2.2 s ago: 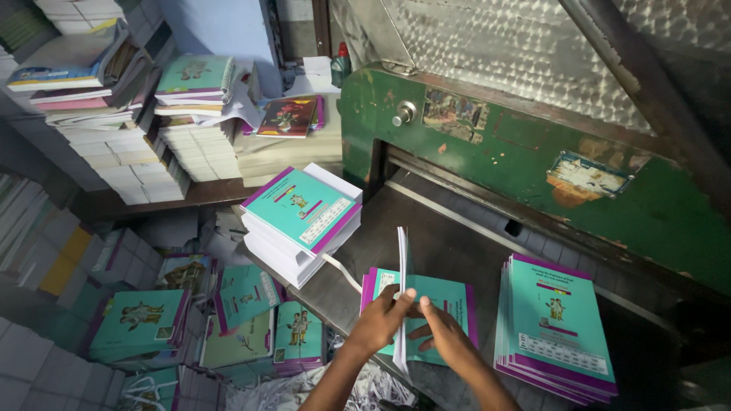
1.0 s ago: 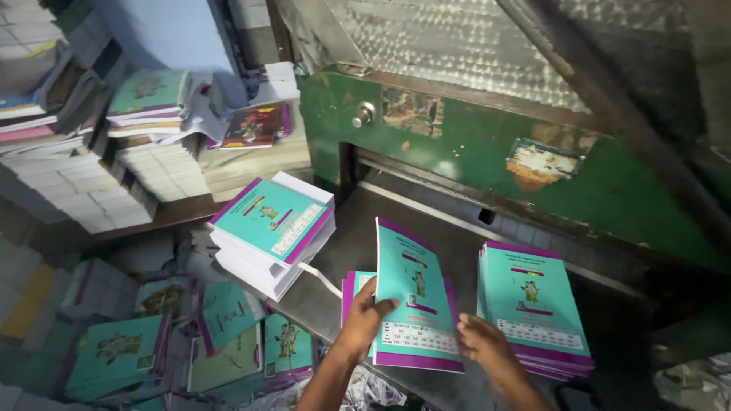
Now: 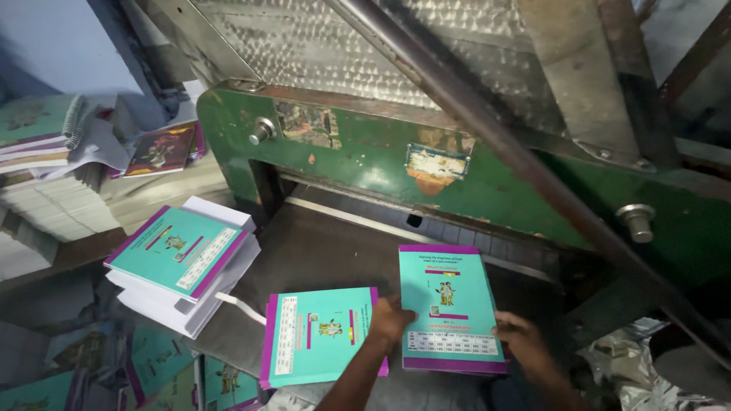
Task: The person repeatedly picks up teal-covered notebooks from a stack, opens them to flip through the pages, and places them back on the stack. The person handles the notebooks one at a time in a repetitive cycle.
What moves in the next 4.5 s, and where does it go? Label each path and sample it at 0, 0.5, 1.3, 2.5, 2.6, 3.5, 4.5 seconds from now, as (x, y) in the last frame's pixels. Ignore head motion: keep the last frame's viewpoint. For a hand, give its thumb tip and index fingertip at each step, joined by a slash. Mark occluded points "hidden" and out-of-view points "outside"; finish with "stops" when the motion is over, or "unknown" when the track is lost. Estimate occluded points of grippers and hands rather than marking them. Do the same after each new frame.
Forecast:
teal notebook with purple borders: (448, 306) (448, 304) (449, 305) (443, 305) (443, 305) (444, 304) (430, 309)
left hand: (416, 315)/(418, 299) (414, 316)/(404, 297) (427, 325)/(425, 327) (418, 319)/(418, 327) (419, 321)/(419, 328) (411, 320)/(385, 313) (295, 383)/(289, 347)
right hand: (495, 331)/(489, 315) (486, 327)/(481, 315) (477, 326)/(473, 343) (472, 311)/(458, 331) (473, 311)/(456, 329) (457, 332)/(467, 325) (388, 340)/(390, 309)

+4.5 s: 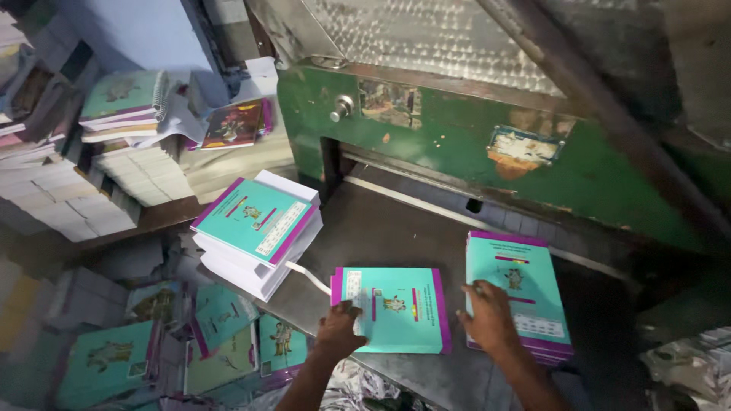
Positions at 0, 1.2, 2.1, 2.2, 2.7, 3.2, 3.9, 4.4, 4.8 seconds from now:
teal notebook with purple borders: (391, 308) (394, 304) (393, 294) (393, 291) (400, 292) (406, 298) (395, 289) (388, 279) (387, 284)
left hand: (367, 345)/(359, 312) (355, 340)/(366, 314) (361, 332)/(358, 320) (364, 327)/(361, 311) (376, 327)/(375, 314) (389, 343)/(378, 302) (358, 327)/(364, 309) (362, 318)/(363, 300) (363, 327)/(366, 309)
right hand: (461, 314)/(465, 284) (415, 350)/(414, 315) (423, 339)/(428, 320) (420, 333)/(429, 325) (421, 314)/(415, 321) (418, 330)/(415, 325) (422, 321)/(419, 306) (418, 329)/(421, 312) (418, 333)/(425, 313)

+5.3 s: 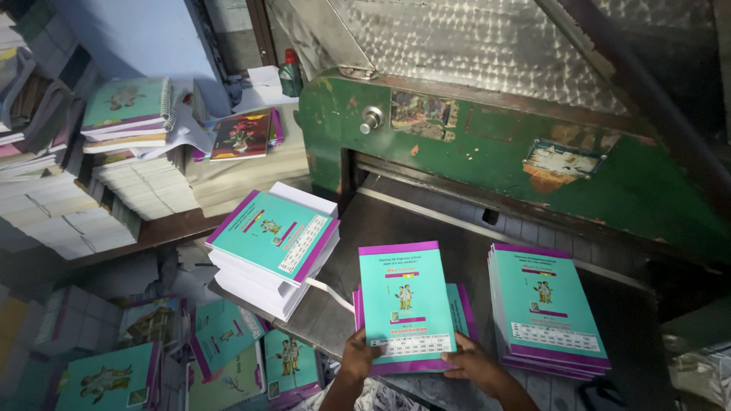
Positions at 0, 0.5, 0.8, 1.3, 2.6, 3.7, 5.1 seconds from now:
teal notebook with purple borders: (405, 304) (405, 304) (404, 304) (402, 296) (444, 278) (418, 295) (416, 304)
left hand: (385, 349)/(388, 330) (385, 349)/(391, 334) (387, 346)/(388, 328) (385, 335)/(387, 314) (411, 320)/(410, 322) (395, 335)/(394, 319) (387, 343)/(389, 329)
right hand: (442, 353)/(445, 333) (441, 352)/(443, 333) (441, 351)/(445, 332) (429, 354)/(444, 327) (448, 322)/(445, 317) (453, 342)/(454, 335) (446, 349)/(446, 343)

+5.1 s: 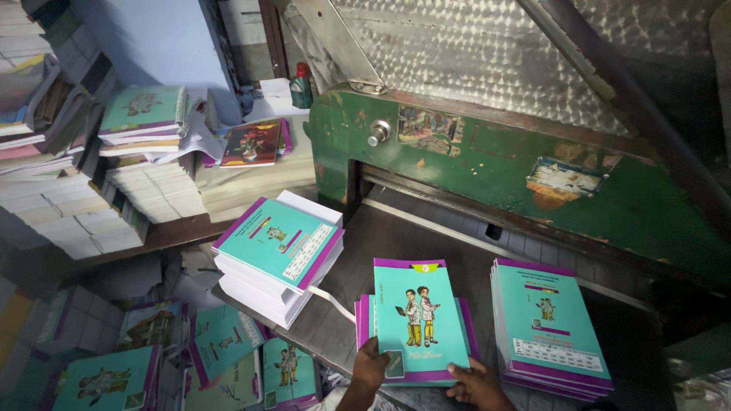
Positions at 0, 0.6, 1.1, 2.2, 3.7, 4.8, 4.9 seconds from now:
teal notebook with purple borders: (418, 317) (417, 316) (421, 309) (441, 315) stops
left hand: (388, 356)/(390, 342) (389, 355)/(391, 338) (391, 350)/(391, 331) (409, 315)/(407, 304) (415, 308)/(409, 304) (415, 309)/(411, 307) (416, 313)/(411, 311)
right hand: (447, 365)/(448, 359) (446, 364)/(454, 355) (456, 356)/(458, 353) (463, 325)/(463, 317) (466, 313)/(467, 306) (464, 321)/(467, 313) (462, 327)/(464, 316)

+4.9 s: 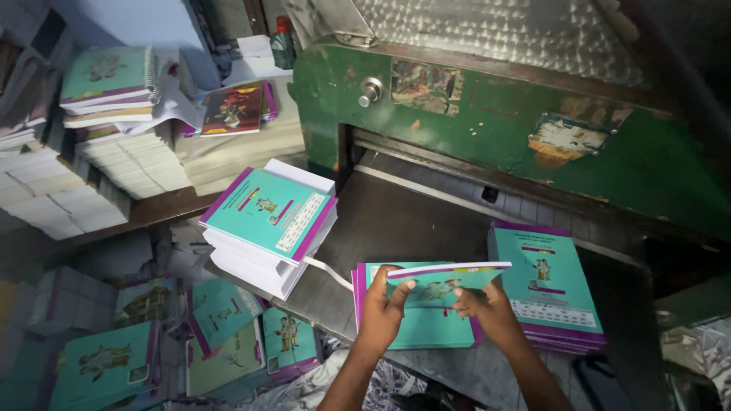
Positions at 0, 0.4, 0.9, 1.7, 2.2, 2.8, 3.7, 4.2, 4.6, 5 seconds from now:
teal notebook with purple borders: (442, 284) (424, 282) (405, 283) (414, 288) (421, 288) (422, 289) (423, 289) (417, 283) (413, 280) (426, 262)
left hand: (413, 281)/(407, 279) (388, 284)/(384, 277) (347, 301)/(347, 292) (373, 293)/(372, 286) (369, 290)/(368, 281) (371, 290)/(370, 283) (370, 291)/(370, 285) (356, 297)/(357, 287) (372, 307)/(370, 296) (397, 290)/(400, 273)
right hand: (459, 291)/(461, 280) (456, 288)/(457, 280) (434, 282)/(444, 264) (416, 292)/(423, 275) (471, 282)/(477, 267) (476, 282)/(472, 280) (475, 282)/(473, 281) (469, 272)/(469, 268) (441, 262)/(447, 241) (402, 291)/(398, 270)

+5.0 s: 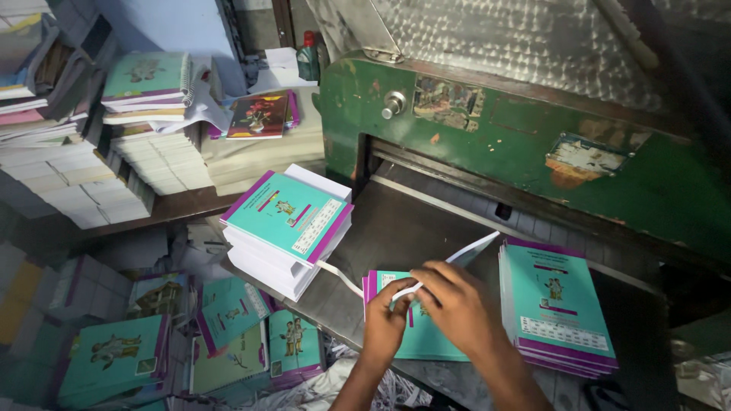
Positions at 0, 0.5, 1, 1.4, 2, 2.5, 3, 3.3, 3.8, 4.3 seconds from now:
teal notebook with purple borders: (442, 268) (437, 283) (435, 282) (433, 280) (434, 281) (439, 289) (435, 294) (425, 278) (420, 296) (414, 308)
left hand: (411, 294)/(415, 278) (407, 306)/(412, 297) (404, 307)/(409, 299) (401, 307)/(405, 299) (401, 308)/(404, 298) (403, 315)/(411, 298) (411, 308)/(408, 289) (396, 306)/(351, 263) (388, 312)/(386, 296) (386, 327)/(382, 305)
right hand: (418, 293)/(416, 272) (433, 295)/(454, 280) (467, 272)/(480, 250) (464, 271)/(477, 250) (481, 261)/(477, 254) (514, 255)/(479, 262) (502, 289)/(496, 281) (485, 311)/(486, 280) (468, 335)/(470, 302) (459, 348)/(452, 323)

